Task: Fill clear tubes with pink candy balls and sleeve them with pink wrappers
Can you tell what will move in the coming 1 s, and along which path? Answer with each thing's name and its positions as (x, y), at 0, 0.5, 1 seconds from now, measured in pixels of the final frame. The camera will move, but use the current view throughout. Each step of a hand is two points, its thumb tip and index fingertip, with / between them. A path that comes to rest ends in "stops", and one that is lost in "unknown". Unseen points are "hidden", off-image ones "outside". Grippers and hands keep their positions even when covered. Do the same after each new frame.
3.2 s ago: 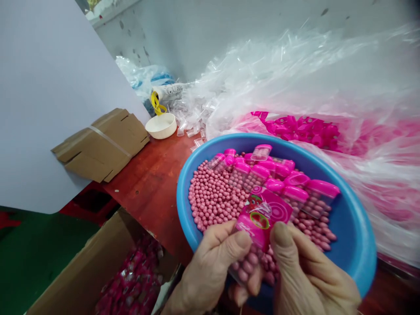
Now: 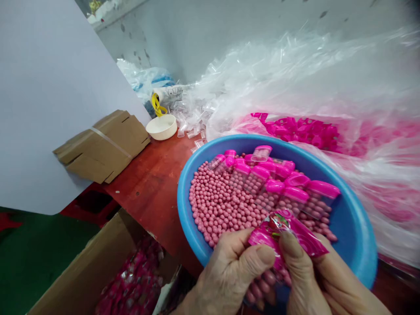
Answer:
clear candy tube with pink cap: (265, 271) (252, 266) (253, 269)
pink printed wrapper sleeve: (289, 234) (278, 223) (282, 228)
left hand: (271, 242)/(283, 273) (252, 224)/(253, 260) (253, 229)/(260, 268)

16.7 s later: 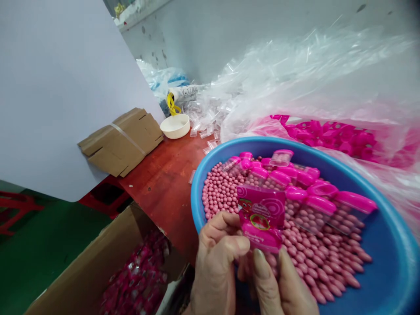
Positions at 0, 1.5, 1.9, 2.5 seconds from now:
clear candy tube with pink cap: (259, 255) (253, 232) (253, 232) (256, 237)
pink printed wrapper sleeve: (261, 215) (245, 194) stops
left hand: (247, 235)/(249, 229) (239, 204)/(256, 209) (243, 203)/(251, 208) (253, 206)/(261, 217)

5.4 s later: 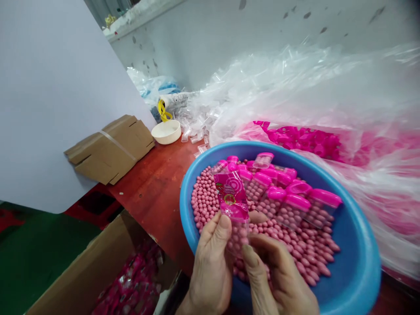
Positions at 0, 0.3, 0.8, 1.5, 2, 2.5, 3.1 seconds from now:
clear candy tube with pink cap: (238, 233) (241, 243) (247, 245) (254, 253) (260, 247) (263, 245) (272, 248)
pink printed wrapper sleeve: (232, 194) (240, 201) (251, 206) (278, 215) (291, 215) (302, 224) (305, 220)
left hand: (230, 213)/(248, 213) (233, 222)/(236, 214) (237, 227)/(238, 215) (267, 242)/(259, 257) (293, 264)/(272, 252) (276, 248)/(277, 253) (265, 240)/(266, 235)

